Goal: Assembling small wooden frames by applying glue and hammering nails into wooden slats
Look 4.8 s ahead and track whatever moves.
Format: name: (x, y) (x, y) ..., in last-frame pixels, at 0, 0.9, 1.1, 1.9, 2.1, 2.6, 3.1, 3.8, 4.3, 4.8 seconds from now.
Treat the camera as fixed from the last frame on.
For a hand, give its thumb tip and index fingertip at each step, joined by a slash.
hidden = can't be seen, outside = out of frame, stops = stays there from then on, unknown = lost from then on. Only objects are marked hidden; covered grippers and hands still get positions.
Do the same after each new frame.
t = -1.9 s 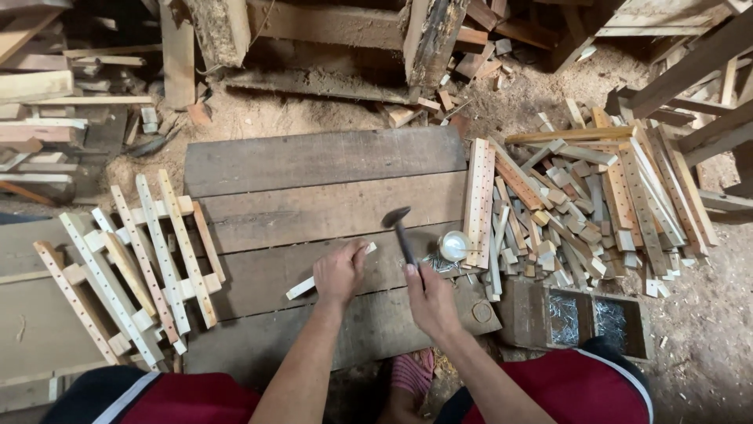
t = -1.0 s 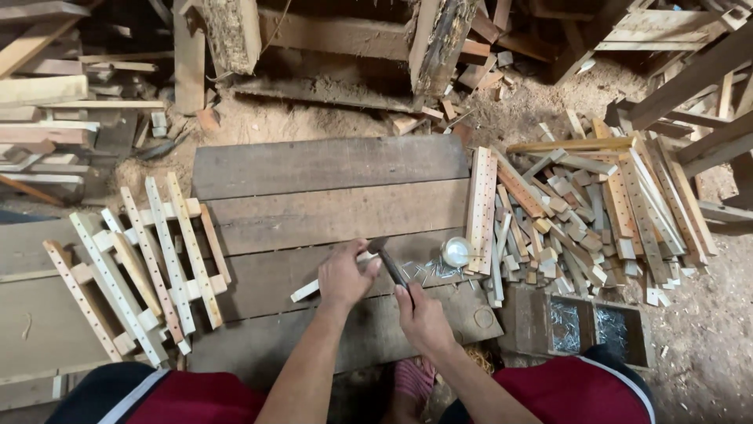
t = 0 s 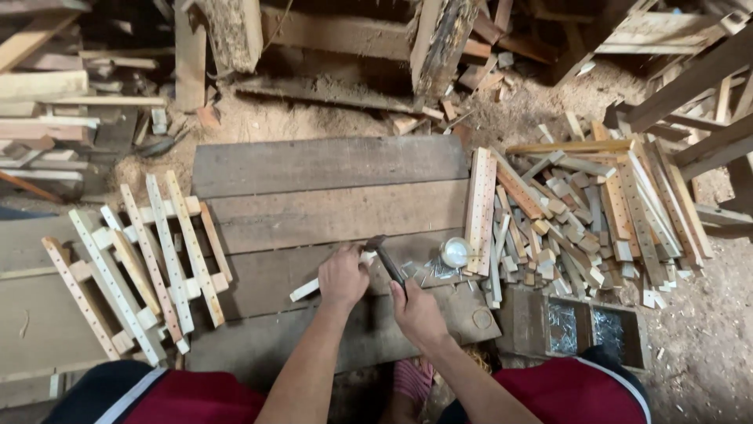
hammer: (391, 266) (388, 264) (388, 264) (388, 264) (388, 264) (388, 264) (388, 264) (388, 264) (389, 263) (404, 246)
right hand: (394, 287)/(404, 297) (405, 275)/(407, 276) (420, 267)/(421, 266) (426, 266)/(428, 259) (412, 278)/(414, 279) (409, 265)/(412, 254) (379, 252)/(373, 241) (367, 256)/(372, 240) (375, 275)/(394, 275) (405, 270)/(405, 270)

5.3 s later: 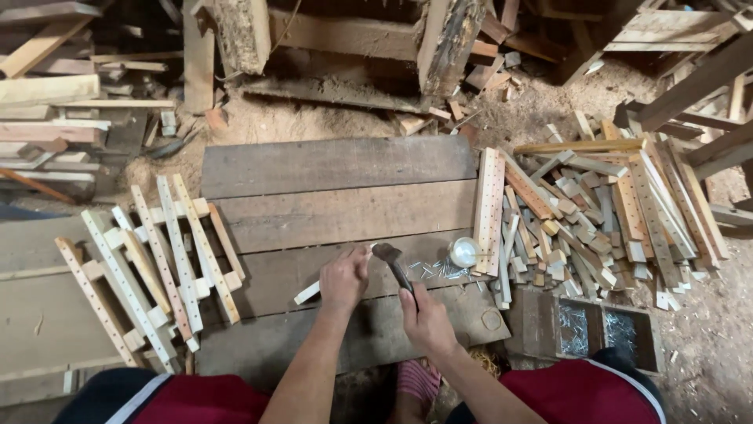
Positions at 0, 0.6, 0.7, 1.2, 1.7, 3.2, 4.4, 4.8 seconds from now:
hammer: (398, 272) (392, 271) (399, 274) (389, 268) (393, 263) (416, 286) stops
short white slat with end blocks: (337, 274) (334, 274) (333, 275) (333, 275) (334, 274) (397, 285) (411, 288) (410, 287)
thin glue applicator stick: hidden hidden hidden hidden hidden (475, 251) (450, 255) (449, 251)
left hand: (366, 253)/(370, 251) (366, 256)/(367, 247) (366, 255)/(369, 252) (363, 258)/(360, 242) (364, 258)/(358, 244) (407, 254)/(410, 263) (418, 256)/(428, 268) (419, 254)/(429, 266)
right hand: (403, 294)/(404, 291) (397, 293)/(404, 301) (402, 294)/(401, 291) (394, 288)/(403, 296) (394, 281)/(400, 290) (478, 256)/(480, 260) (460, 266)/(462, 263) (461, 260)/(463, 260)

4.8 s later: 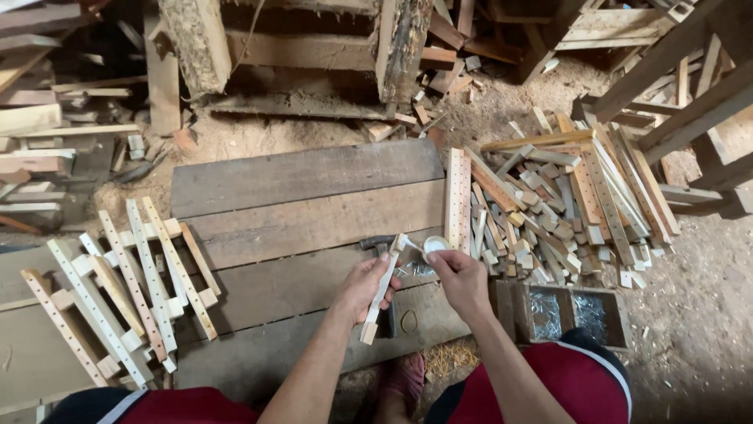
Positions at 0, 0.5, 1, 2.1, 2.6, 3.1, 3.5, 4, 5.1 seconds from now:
short white slat with end blocks: (382, 287) (363, 268) (361, 267) (384, 270) (382, 262) (383, 249) (373, 252) (398, 240) (384, 244)
long wooden slat with drilled holes: (454, 206) (454, 206) (454, 206) (454, 206) (454, 201) (431, 204) (365, 235) (372, 241) (379, 251)
thin glue applicator stick: (416, 249) (382, 308) (381, 307) hidden hidden hidden hidden hidden hidden
left hand: (389, 254)/(400, 265) (357, 239)/(371, 243) (354, 237)/(370, 241) (385, 248)/(388, 245) (384, 250)/(385, 240) (373, 225)/(384, 226) (365, 234)/(369, 239) (376, 235)/(373, 246) (387, 232)/(378, 232)
right hand: (428, 257)/(430, 256) (400, 314)/(396, 308) (399, 312)/(396, 310) (444, 240)/(454, 241) (443, 240)/(456, 240) (445, 243)/(439, 247) (396, 253)/(387, 262) (402, 255)/(396, 257) (393, 251)/(387, 254)

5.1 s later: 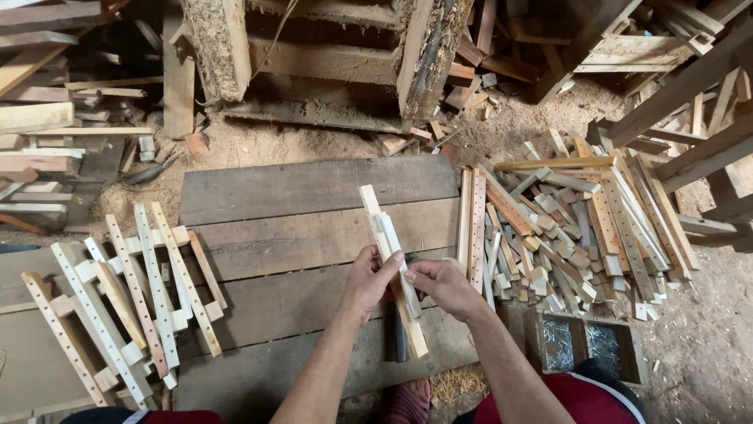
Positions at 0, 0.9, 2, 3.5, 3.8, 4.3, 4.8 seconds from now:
short white slat with end blocks: (399, 265) (379, 247) (380, 247) (390, 275) (389, 275) (387, 275) (397, 266)
long wooden slat with drilled holes: (393, 271) (367, 246) (372, 245) (386, 272) stops
left hand: (403, 253)/(392, 251) (382, 240)/(367, 238) (382, 240)/(375, 236) (366, 235)/(377, 229) (366, 234)/(379, 232) (365, 236)/(378, 235) (360, 248)/(379, 241)
right hand: (408, 273)/(401, 275) (398, 303)/(405, 284) (403, 298)/(409, 287) (406, 299)/(397, 293) (406, 298)/(397, 293) (405, 300)/(396, 297) (416, 280)/(394, 287)

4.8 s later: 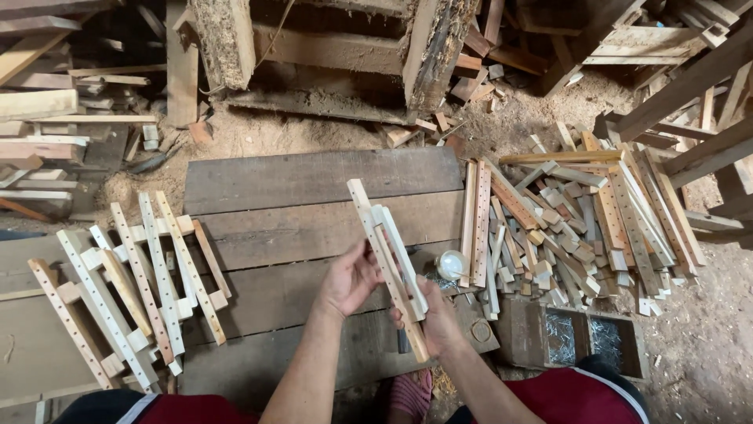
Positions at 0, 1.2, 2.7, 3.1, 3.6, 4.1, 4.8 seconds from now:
hammer: (401, 324) (401, 324) (401, 324) (401, 324) (399, 284) (399, 237) (383, 248)
short white slat with end blocks: (400, 259) (346, 269) hidden hidden hidden hidden hidden
long wooden slat with drilled holes: (387, 270) (353, 272) (342, 276) stops
small metal nail: hidden hidden (400, 261) (367, 241) hidden hidden hidden
left hand: (364, 241)/(383, 234) (360, 266)/(353, 267) (358, 245)/(353, 234) (366, 244)/(367, 242) (356, 241)/(359, 239) (360, 243)/(362, 239) (356, 241)/(362, 246)
right hand: (420, 273)/(397, 280) (363, 258)/(366, 262) (402, 262)/(399, 257) (371, 238)/(370, 239) (384, 297)/(405, 291) (397, 272)/(395, 268) (390, 277)/(391, 287)

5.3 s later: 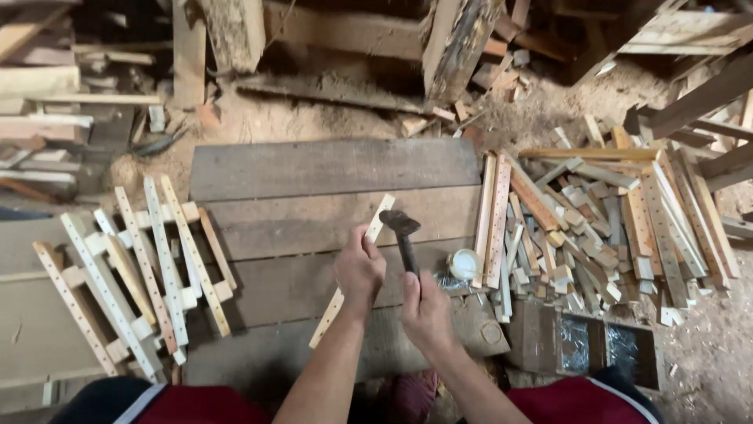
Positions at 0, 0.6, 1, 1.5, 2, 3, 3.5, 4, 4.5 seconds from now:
hammer: (406, 250) (395, 247) (401, 252) (420, 251) (420, 272) stops
long wooden slat with drilled holes: (351, 271) (351, 272) (350, 271) (352, 273) (351, 250) (339, 287) stops
left hand: (368, 239)/(373, 231) (364, 241)/(365, 237) (366, 239)/(364, 236) (369, 241)/(359, 238) (329, 237)/(327, 241) (374, 272)/(369, 263) (374, 273)/(369, 261) (379, 267)/(380, 262) (374, 261)/(379, 260)
right hand: (411, 279)/(405, 283) (400, 272)/(401, 281) (403, 273)/(404, 284) (421, 268)/(405, 279) (391, 282)/(389, 289) (434, 287)/(434, 286) (424, 287)/(425, 287) (391, 263)/(386, 257) (402, 261)/(411, 256)

